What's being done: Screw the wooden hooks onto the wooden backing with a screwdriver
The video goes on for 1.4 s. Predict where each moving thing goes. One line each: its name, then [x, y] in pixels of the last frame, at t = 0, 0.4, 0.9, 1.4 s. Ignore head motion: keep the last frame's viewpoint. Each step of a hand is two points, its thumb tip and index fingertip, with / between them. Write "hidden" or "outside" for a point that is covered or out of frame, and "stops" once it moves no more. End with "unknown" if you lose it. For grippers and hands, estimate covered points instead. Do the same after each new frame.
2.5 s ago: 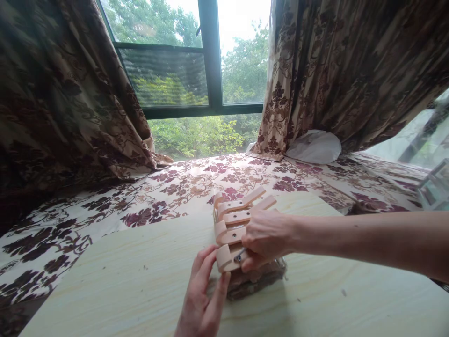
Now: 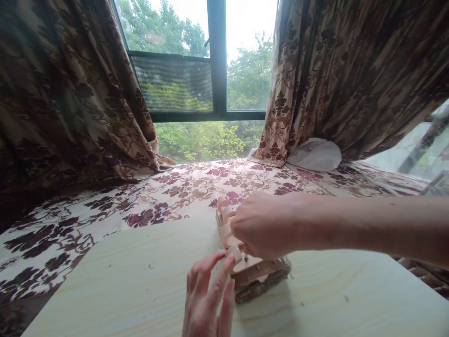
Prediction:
small metal screwdriver: hidden [245, 246] [247, 235] [246, 235]
light wooden hook: [246, 262] [248, 262] [254, 255] [254, 255]
right hand: [249, 244]/[252, 244] [246, 245]/[251, 242] [249, 239]/[251, 231] [244, 235]/[246, 229]

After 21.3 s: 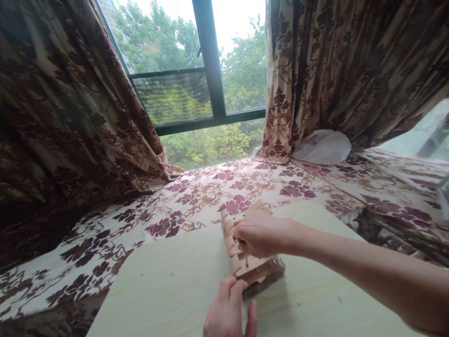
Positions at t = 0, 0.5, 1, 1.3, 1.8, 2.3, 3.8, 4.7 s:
small metal screwdriver: [245, 252] [245, 268] [242, 299] hidden hidden hidden hidden hidden
light wooden hook: [250, 265] [248, 277] [248, 303] [240, 298] stops
small dark screw: [247, 265] [246, 281] [244, 312] hidden hidden hidden hidden hidden
left hand: [242, 296]/[241, 281] [238, 283]/[236, 270] outside/[249, 322] outside/[249, 303] outside/[249, 301] stops
right hand: [245, 243]/[246, 243] [244, 259]/[249, 259] [240, 284]/[246, 283] [241, 286]/[242, 287] [237, 287]/[244, 291] [240, 289]/[244, 290] [237, 281]/[244, 284] [235, 284]/[241, 287]

